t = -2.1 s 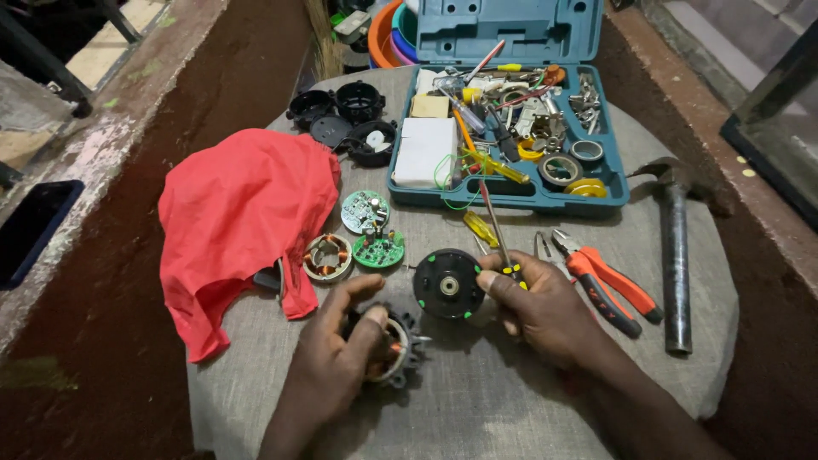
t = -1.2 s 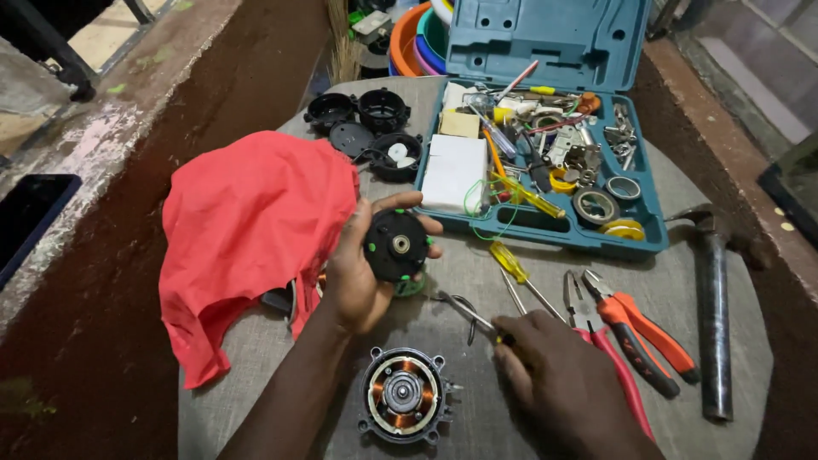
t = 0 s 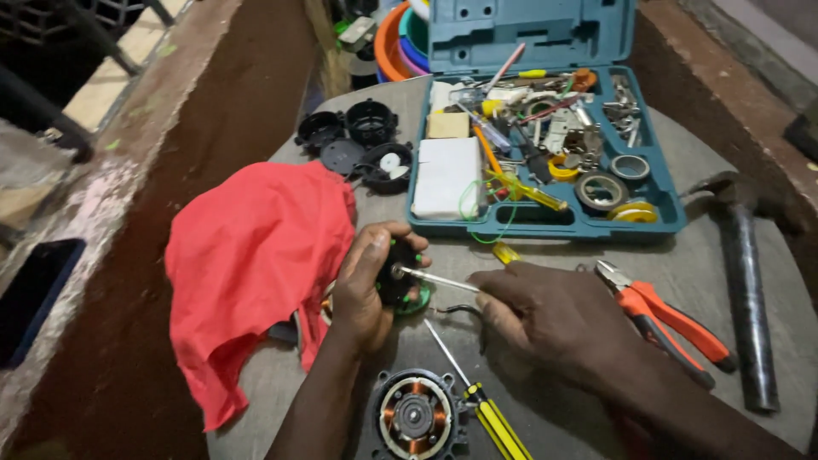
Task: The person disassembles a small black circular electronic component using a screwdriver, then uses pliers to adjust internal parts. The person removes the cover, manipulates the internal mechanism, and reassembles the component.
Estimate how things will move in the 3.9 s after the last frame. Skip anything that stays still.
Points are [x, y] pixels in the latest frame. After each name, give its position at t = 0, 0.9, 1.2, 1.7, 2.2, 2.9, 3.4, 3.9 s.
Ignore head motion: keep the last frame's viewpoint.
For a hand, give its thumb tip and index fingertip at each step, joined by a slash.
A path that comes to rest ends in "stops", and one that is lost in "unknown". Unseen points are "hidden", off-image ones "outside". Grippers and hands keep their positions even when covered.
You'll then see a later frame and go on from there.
black round motor cover with green dots: [397, 271] [403, 272] [396, 278] [385, 279] [377, 275] [321, 191] [355, 110] [379, 84]
clear-handled tester screwdriver: [473, 289] [472, 292] [462, 296] [548, 215] [548, 202] [523, 219] [527, 206] [528, 192]
left hand: [383, 236]/[402, 231] [380, 232]/[405, 225] [365, 239]/[393, 231] [344, 235]/[391, 234] [323, 235]/[392, 230] [296, 163]/[305, 158] [341, 92]/[325, 77] [359, 66]/[355, 55]
right hand: [488, 302]/[469, 283] [479, 294]/[455, 280] [477, 301]/[453, 290] [556, 247]/[556, 211] [565, 230]/[555, 199] [530, 236]/[520, 207] [531, 223]/[520, 198] [526, 212]/[517, 189]

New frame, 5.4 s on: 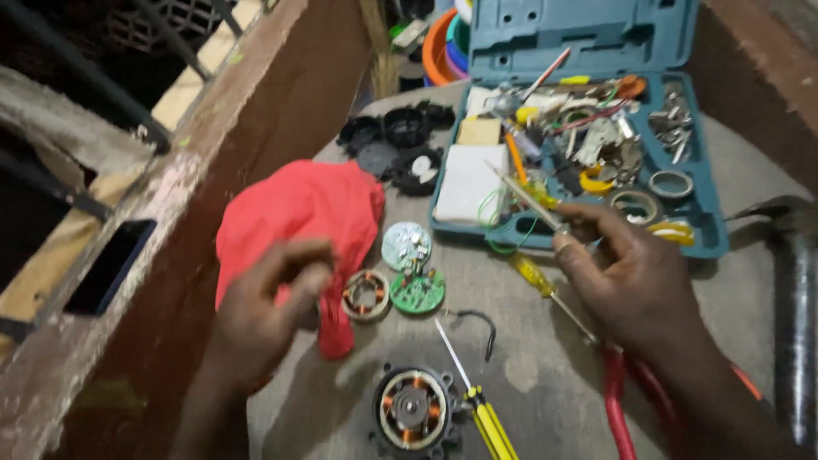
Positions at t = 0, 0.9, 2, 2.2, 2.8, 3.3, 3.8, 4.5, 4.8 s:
black motor housing with copper coils: [413, 408] [407, 397] [372, 386] [372, 382] [370, 389] [376, 397] [363, 392] [386, 383] [395, 378]
clear-handled tester screwdriver: [550, 220] [503, 297] [487, 316] [488, 322] [493, 339] stops
left hand: [323, 272]/[332, 253] outside/[405, 325] [323, 371]/[379, 326] [317, 360]/[381, 332] [322, 360]/[395, 326] [334, 358]/[406, 324] [331, 360]/[398, 333] [298, 369]/[358, 337] [290, 370]/[354, 338]
right hand: [562, 245]/[556, 213] [520, 313]/[506, 295] [484, 309]/[487, 306] [405, 422]/[400, 328] outside/[367, 340] outside/[359, 338] [379, 442]/[369, 330] [406, 428]/[388, 323] [414, 429]/[398, 315]

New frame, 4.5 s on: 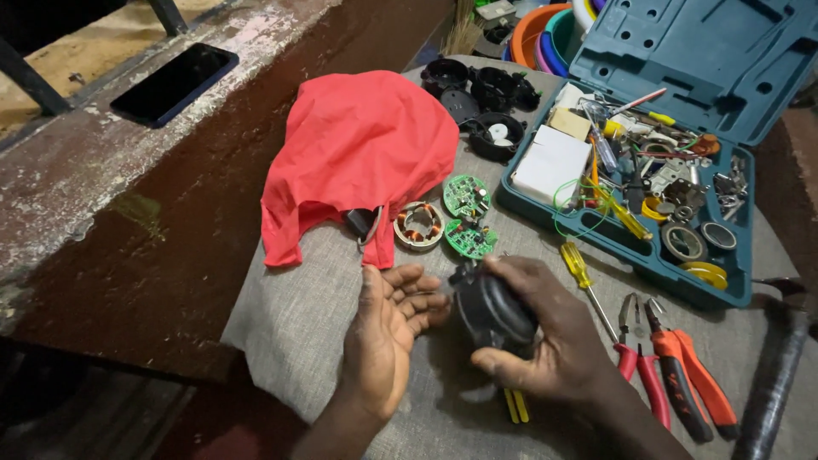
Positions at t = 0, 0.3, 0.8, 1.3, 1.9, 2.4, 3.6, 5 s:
black motor housing with copper coils: [493, 313] [505, 312] [500, 323] [492, 326] [468, 339] [465, 316] [399, 298] [477, 243]
red-handled combination pliers: [635, 351] [635, 351] [635, 351] [635, 351] [635, 351] [635, 351] [635, 351] [679, 360]
left hand: [362, 275]/[419, 268] [357, 273]/[417, 268] [374, 275]/[435, 272] [385, 278]/[449, 278] [393, 285]/[447, 291] [441, 312]/[440, 273] [361, 269]/[418, 265] [457, 197]/[484, 207]
right hand: [480, 363]/[488, 262] [489, 366]/[502, 258] [481, 401]/[517, 263] [473, 396]/[492, 277] [496, 303]/[478, 289] [490, 331]/[469, 285] [534, 305]/[511, 294] [724, 436]/[655, 386]

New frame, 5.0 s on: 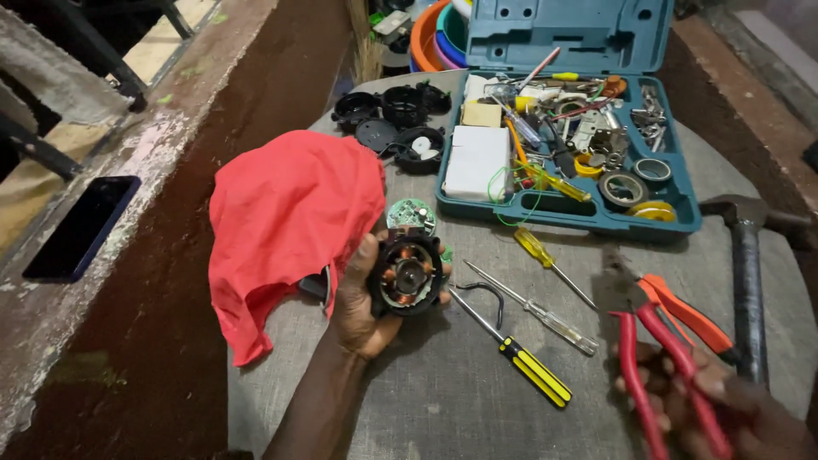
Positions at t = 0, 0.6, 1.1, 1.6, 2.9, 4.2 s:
black motor housing with copper coils: [408, 273] [418, 276] [419, 272] [473, 328] [463, 358] [423, 342]
red-handled combination pliers: [635, 310] [551, 353] [567, 356] [544, 332] [545, 302] [518, 356]
left hand: [370, 240]/[403, 235] [393, 252]/[419, 238] [431, 288]/[429, 238] [509, 379]/[487, 294] [486, 388]/[464, 319] [453, 362]/[418, 302]
right hand: [694, 372]/[627, 340] [574, 447]/[530, 405] [584, 449]/[550, 415] [518, 393]/[516, 374] [518, 363]/[502, 351] [522, 416]/[514, 420]

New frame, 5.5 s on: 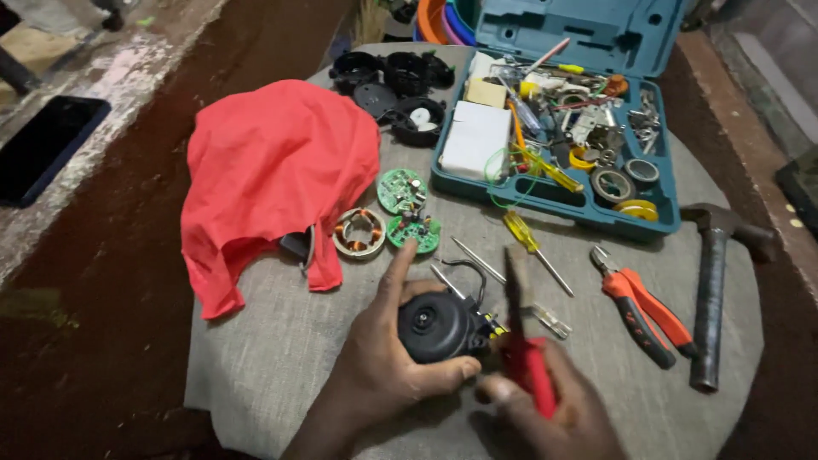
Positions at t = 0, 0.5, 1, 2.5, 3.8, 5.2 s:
black motor housing with copper coils: [437, 327] [452, 348] [434, 326] [429, 324] [391, 291] [368, 281]
red-handled combination pliers: [521, 342] [514, 319] [520, 335] [518, 359] [557, 361] [483, 373]
left hand: [471, 367]/[411, 238] [468, 437]/[436, 263] [461, 374]/[427, 274] [435, 359]/[416, 282] [358, 293]/[407, 262] [324, 269]/[372, 247]
right hand: [493, 378]/[490, 351] [503, 363]/[464, 328] [531, 387]/[529, 315] [536, 406]/[527, 328] [538, 407]/[546, 349] outside

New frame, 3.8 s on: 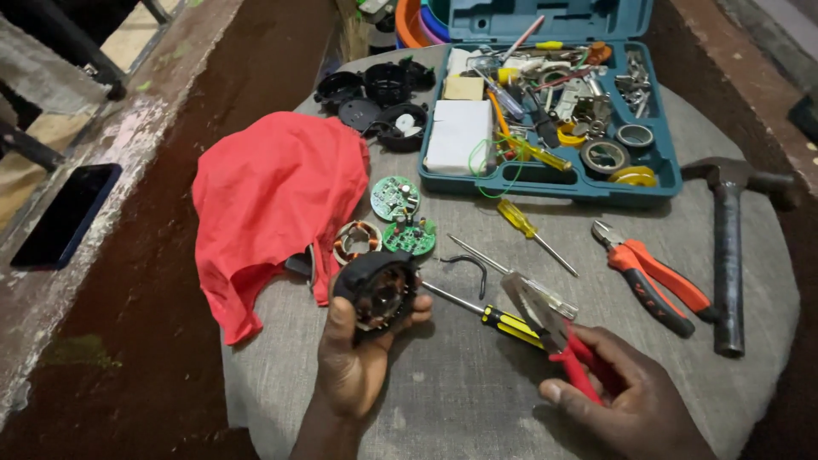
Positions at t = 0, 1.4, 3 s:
black motor housing with copper coils: [377, 295] [358, 289] [384, 299]
red-handled combination pliers: [561, 342] [486, 364] [448, 369]
left hand: [340, 302]/[394, 266] [312, 284]/[360, 256] [372, 314]/[375, 267]
right hand: [546, 392]/[550, 332] [492, 451]/[489, 457] [478, 437]/[457, 441]

